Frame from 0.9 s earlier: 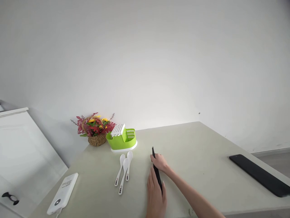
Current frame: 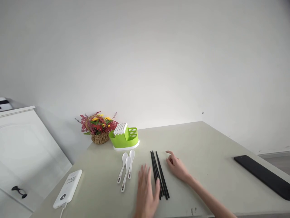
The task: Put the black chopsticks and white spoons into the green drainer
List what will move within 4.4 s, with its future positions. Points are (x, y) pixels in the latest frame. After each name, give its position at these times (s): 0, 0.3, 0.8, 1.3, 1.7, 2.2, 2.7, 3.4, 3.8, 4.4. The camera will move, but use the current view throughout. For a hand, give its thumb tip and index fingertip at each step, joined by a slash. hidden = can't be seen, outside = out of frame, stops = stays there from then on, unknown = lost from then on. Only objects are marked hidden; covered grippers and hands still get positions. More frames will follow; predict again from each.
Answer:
green utensil drainer: (124, 138) (124, 138) (124, 138) (124, 138) (124, 138) (124, 138) (124, 138) (137, 133) (161, 133) (162, 134)
white spoon: (131, 163) (131, 163) (132, 159) (144, 155) (178, 160) (179, 161) (183, 169) stops
white spoon: (123, 167) (123, 167) (127, 158) (143, 156) (177, 160) (177, 161) (177, 169) stops
white spoon: (126, 173) (126, 173) (129, 162) (144, 156) (177, 161) (178, 162) (179, 173) stops
left hand: (154, 181)/(151, 166) (128, 172)/(120, 164) (129, 166)/(125, 164) (139, 166)/(142, 162) (174, 176)/(177, 165) (180, 174)/(180, 169) (137, 133)/(133, 129) (139, 124)/(137, 120) (165, 124)/(162, 120) (145, 129)/(144, 125)
right hand: (168, 158)/(166, 153) (180, 165)/(177, 162) (180, 164)/(177, 163) (180, 163)/(177, 162) (181, 161)/(181, 152) (181, 163)/(180, 154) (186, 165)/(185, 156) (189, 168)/(190, 159) (190, 166)/(191, 158) (191, 165)/(192, 158)

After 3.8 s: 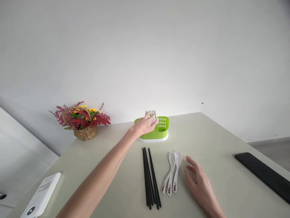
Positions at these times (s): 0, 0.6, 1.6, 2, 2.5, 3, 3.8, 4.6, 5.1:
pair of black chopsticks: (154, 177) (154, 177) (154, 179) (154, 177) (156, 176) (140, 161) (129, 156) (127, 139) (143, 120)
left hand: (158, 120)/(155, 115) (133, 126)/(133, 121) (122, 148)/(125, 149) (122, 148)/(126, 149) (122, 148)/(125, 150) (123, 155)/(130, 157) (131, 166)/(135, 166) (130, 163)/(133, 163) (129, 162)/(132, 164)
right hand: (186, 170)/(186, 159) (188, 170)/(188, 159) (153, 164)/(153, 168) (148, 165)/(150, 158) (148, 164)/(150, 157) (137, 143)/(139, 146) (127, 152)/(130, 154) (133, 117)/(137, 121) (145, 104)/(147, 108)

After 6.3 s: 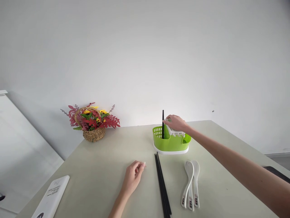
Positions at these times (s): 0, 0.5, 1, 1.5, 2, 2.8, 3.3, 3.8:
right hand: (163, 121)/(166, 120) (175, 137)/(172, 138) (168, 180)/(167, 181) (163, 177)/(163, 179) (162, 178)/(163, 179) (163, 180)/(163, 180) (163, 181)/(162, 179) (161, 176)/(162, 183)

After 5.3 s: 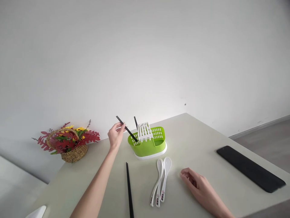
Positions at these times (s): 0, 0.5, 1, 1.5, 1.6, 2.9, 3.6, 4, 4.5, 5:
pair of black chopsticks: (127, 129) (136, 131) stops
pair of black chopsticks: (129, 190) (129, 190) (129, 190) (121, 204) (123, 194) (136, 181) (123, 164) (121, 130) (133, 132) (133, 133)
left hand: (126, 124)/(124, 124) (137, 127)/(135, 127) (129, 171)/(124, 172) (122, 192)/(124, 192) (123, 192)/(126, 192) (133, 176)/(138, 174) (114, 159)/(117, 158) (119, 128)/(120, 128) (134, 130)/(133, 132) (120, 138)/(122, 139)
right hand: (183, 174)/(183, 179) (181, 174)/(184, 180) (182, 178)/(184, 182) (183, 179)/(185, 183) (183, 179)/(184, 184) (148, 198)/(147, 200) (162, 188)/(160, 178) (177, 180)/(177, 174) stops

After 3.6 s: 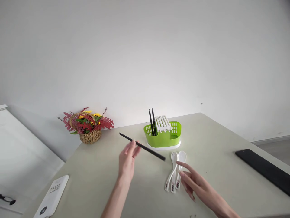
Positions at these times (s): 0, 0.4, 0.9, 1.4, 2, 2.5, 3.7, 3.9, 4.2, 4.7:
pair of black chopsticks: (142, 147) (140, 116) (149, 121) stops
white spoon: (180, 168) (180, 168) (180, 168) (180, 168) (180, 171) (179, 144) (152, 136) (153, 133) stops
left hand: (135, 140)/(136, 141) (140, 113)/(139, 114) (150, 119)/(149, 121) (137, 125)/(137, 127) (133, 154)/(136, 157) (133, 155)/(136, 158) (135, 156)/(137, 160) (135, 156)/(138, 160) (136, 157)/(137, 161) (177, 161)/(172, 157)
right hand: (182, 172)/(176, 164) (194, 168)/(192, 164) (193, 167)/(191, 164) (192, 167)/(191, 163) (183, 156)/(185, 161) (188, 133)/(191, 136) (157, 136)/(153, 135) (158, 137)/(154, 135) (174, 146)/(168, 139) (203, 167)/(201, 161)

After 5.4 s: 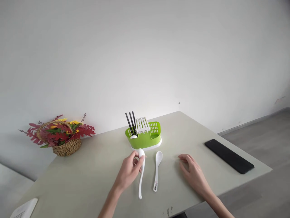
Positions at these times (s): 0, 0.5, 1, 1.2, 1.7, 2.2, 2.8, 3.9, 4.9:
white spoon: (142, 171) (111, 126) (122, 135) (123, 136) (128, 138) stops
white spoon: (157, 170) (157, 170) (157, 170) (157, 170) (157, 170) (158, 170) (117, 130) (125, 136) (127, 134)
left hand: (144, 157)/(142, 163) (110, 123)/(111, 126) (126, 134)/(121, 136) (128, 136)/(120, 132) (119, 142)/(120, 137) (158, 161)/(155, 155) (109, 125)/(111, 123) (123, 135)/(127, 133) (116, 159)/(119, 160)
right hand: (181, 163)/(179, 160) (180, 165)/(179, 162) (179, 165)/(178, 163) (179, 165)/(178, 164) (179, 165)/(178, 164) (179, 165)/(178, 164) (180, 166)/(178, 165) (179, 164)/(177, 164) (149, 143)/(154, 133)

